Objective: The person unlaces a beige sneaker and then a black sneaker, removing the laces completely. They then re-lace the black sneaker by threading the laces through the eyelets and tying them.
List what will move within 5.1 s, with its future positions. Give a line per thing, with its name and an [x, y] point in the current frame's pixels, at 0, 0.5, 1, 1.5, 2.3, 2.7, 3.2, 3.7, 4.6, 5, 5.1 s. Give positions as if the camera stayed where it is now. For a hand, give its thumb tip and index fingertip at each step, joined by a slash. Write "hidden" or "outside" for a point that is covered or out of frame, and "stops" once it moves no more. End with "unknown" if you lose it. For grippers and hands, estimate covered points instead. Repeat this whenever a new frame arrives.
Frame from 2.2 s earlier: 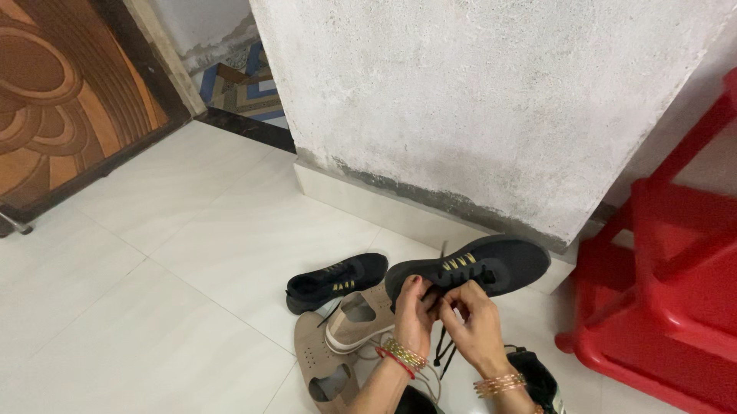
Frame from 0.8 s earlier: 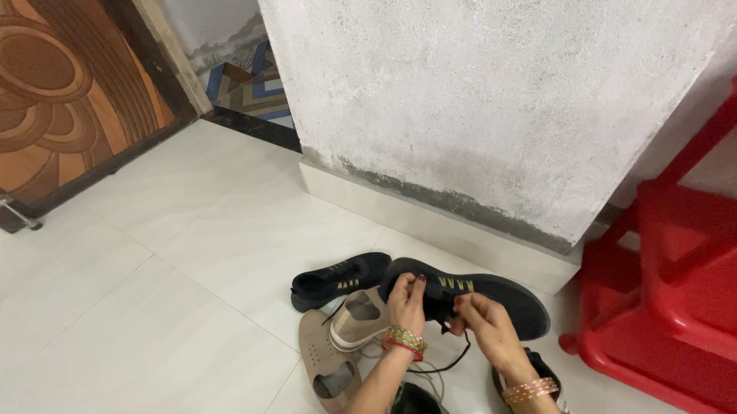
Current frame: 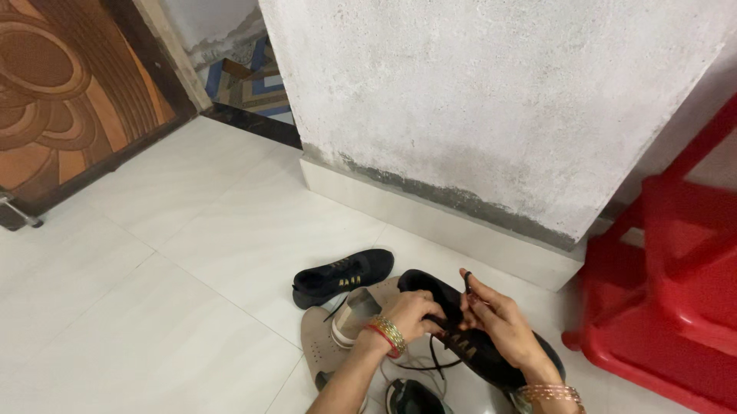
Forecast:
black sneaker with gold stripes: [474, 339] [456, 342] [454, 342] [430, 338] [447, 333] [439, 337] [446, 336] [456, 333] [431, 337] stops
black shoelace: [466, 287] [483, 284] [459, 299] [458, 329] [457, 309] [451, 307] [462, 304] [481, 291] [458, 319] [441, 321] [457, 317]
left hand: [442, 333]/[442, 320] [430, 320]/[435, 313] [433, 320]/[436, 307] [421, 311]/[424, 307] [437, 314]/[439, 302] [428, 310]/[429, 316] [434, 312]/[432, 316] [431, 307]/[432, 311] [422, 309]/[419, 316] stops
right hand: [473, 302]/[462, 276] [493, 290]/[491, 268] [471, 303]/[465, 298] [470, 316]/[460, 294] [467, 306]/[463, 297] [447, 326]/[443, 319] [468, 314]/[465, 289] [511, 283]/[501, 283] [462, 316]/[451, 298] [446, 328]/[441, 319] [459, 310]/[457, 306]

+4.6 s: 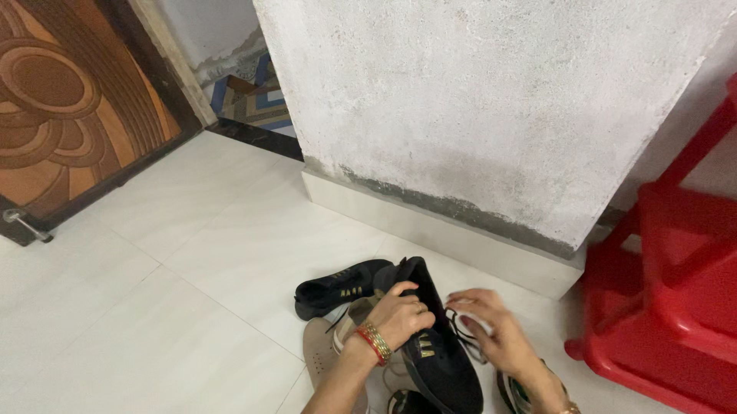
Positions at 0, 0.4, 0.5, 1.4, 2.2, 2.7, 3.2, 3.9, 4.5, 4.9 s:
black sneaker with gold stripes: [433, 346] [432, 348] [437, 346] [476, 305] [436, 291] [433, 289] [437, 289] [437, 289] [419, 288] [434, 285]
black shoelace: [458, 328] [443, 330] [458, 326] [444, 302] [449, 301] [447, 321] [446, 304] [437, 314] [433, 340] [437, 340]
left hand: [423, 318]/[421, 325] [423, 321]/[421, 328] [424, 320]/[424, 327] [439, 320]/[437, 327] [414, 294]/[417, 289] [407, 289]/[408, 289] [423, 295]/[425, 292] [419, 290]/[412, 290] [402, 291]/[399, 291] [411, 288]/[409, 290]
right hand: [463, 325]/[451, 307] [447, 337]/[442, 327] [460, 318]/[458, 315] [444, 317]/[452, 313] [434, 318]/[441, 314] [449, 337]/[452, 327] [444, 312]/[448, 305] [430, 320]/[437, 311] [443, 334]/[442, 332] [433, 327]/[436, 326]

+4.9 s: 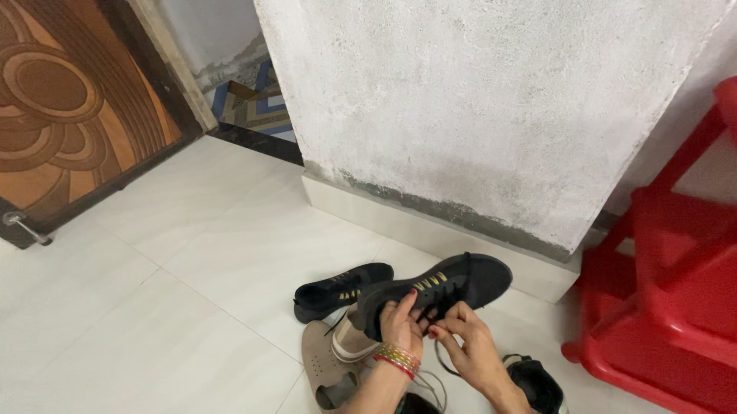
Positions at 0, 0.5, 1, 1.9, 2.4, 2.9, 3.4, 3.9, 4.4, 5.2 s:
black sneaker with gold stripes: [434, 290] [436, 288] [452, 311] [444, 298] [443, 304] [438, 293] [431, 291] [430, 292] [428, 289] [422, 289]
black shoelace: [438, 345] [444, 338] [472, 317] [447, 345] [436, 344] [436, 333] [437, 335] [434, 333] [422, 329] [438, 330]
left hand: [411, 293]/[410, 294] [415, 292]/[418, 294] [450, 341]/[429, 302] [438, 318]/[420, 296] [425, 305]/[401, 292] [419, 292]/[398, 282] [413, 294]/[392, 286] stops
right hand: [434, 331]/[436, 331] [449, 311]/[453, 303] [488, 299]/[477, 283] [446, 320]/[450, 316] [438, 330]/[443, 341] [444, 328]/[438, 324] [444, 321]/[451, 310] [436, 357]/[441, 358] [422, 312]/[426, 309] [438, 315]/[438, 307]

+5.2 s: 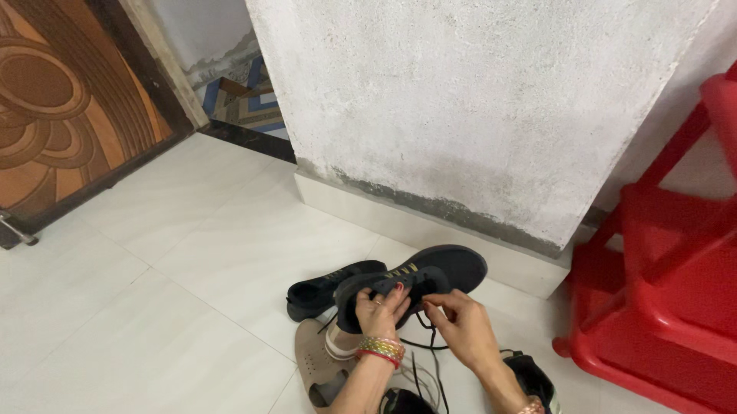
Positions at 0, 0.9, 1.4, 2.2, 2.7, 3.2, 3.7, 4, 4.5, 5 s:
black sneaker with gold stripes: [412, 284] [428, 296] [426, 294] [423, 296] [425, 296] [421, 294] [424, 293] [417, 290] [417, 290] [427, 293]
black shoelace: [427, 324] [430, 332] [423, 336] [455, 307] [503, 332] [436, 343] [429, 337] [423, 332] [425, 334] [427, 338]
left hand: [399, 288]/[378, 282] [414, 300]/[394, 292] [411, 295]/[392, 289] [411, 297]/[394, 291] [407, 295]/[391, 290] [406, 294]/[385, 288] [406, 294]/[388, 288] [399, 289]/[381, 285] [396, 288]/[377, 284] [408, 296]/[387, 289]
right hand: [428, 309]/[427, 301] [438, 310]/[442, 305] [422, 331]/[428, 312] [442, 316]/[455, 302] [531, 281]/[527, 279] [470, 339]/[450, 322] [430, 314]/[433, 311] [430, 329]/[436, 323] [434, 329]/[434, 328] [425, 311]/[434, 303]

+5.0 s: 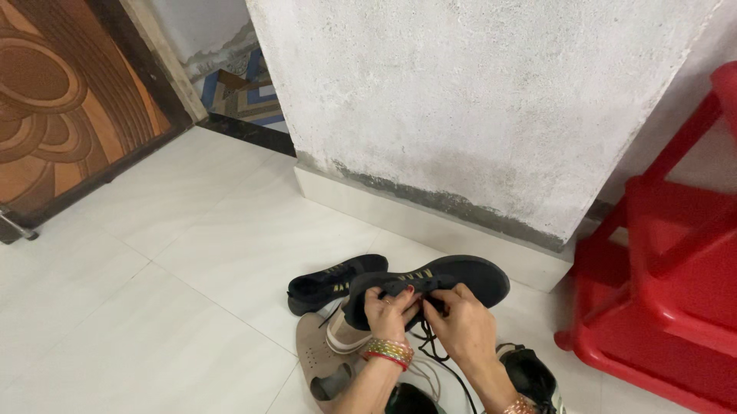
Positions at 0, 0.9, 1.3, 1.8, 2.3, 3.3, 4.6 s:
black sneaker with gold stripes: [427, 286] [426, 284] [413, 279] [410, 280] [420, 283] [441, 303] [433, 295]
black shoelace: [427, 331] [429, 337] [456, 319] [439, 329] [439, 333] [449, 346] [452, 328]
left hand: [408, 289]/[387, 282] [407, 288]/[387, 282] [395, 277]/[375, 273] [394, 280]/[374, 277] [412, 288]/[394, 285] [434, 285]/[420, 292] [435, 285]/[436, 290]
right hand: [425, 304]/[434, 296] [427, 300]/[431, 298] [505, 354]/[508, 353] [438, 297]/[446, 296] [440, 292]/[449, 285] [463, 310]/[469, 310] [482, 283]/[480, 273]

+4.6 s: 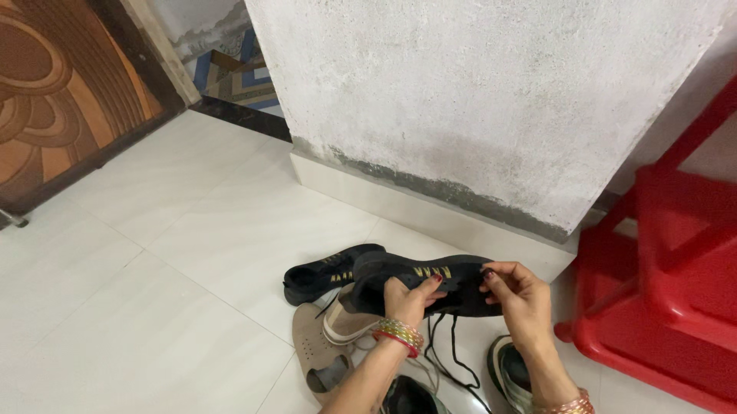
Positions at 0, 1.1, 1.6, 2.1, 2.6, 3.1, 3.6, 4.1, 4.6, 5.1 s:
black sneaker with gold stripes: [435, 287] [436, 270] [453, 266] [443, 278] [446, 280] [445, 277] [436, 273] [434, 280] [429, 280] [420, 277]
black shoelace: [455, 322] [476, 313] [478, 305] [470, 321] [468, 323] [481, 266] [448, 311] [498, 228] [457, 317] [455, 315]
left hand: [438, 278]/[439, 282] [421, 256]/[413, 260] [443, 254]/[439, 262] [441, 264]/[427, 271] [446, 267]/[436, 269] [440, 260]/[430, 266] [434, 258]/[430, 262] [427, 261]/[417, 267] [425, 263]/[418, 268] [416, 261]/[408, 268]
right hand: [487, 276]/[484, 266] [493, 333]/[531, 342] [493, 301]/[486, 288] [474, 291]/[471, 284] [474, 294]/[467, 281] [496, 262]/[485, 228] [455, 299]/[450, 287] [528, 206]/[525, 206] [459, 287]/[452, 280] [451, 301]/[460, 275]

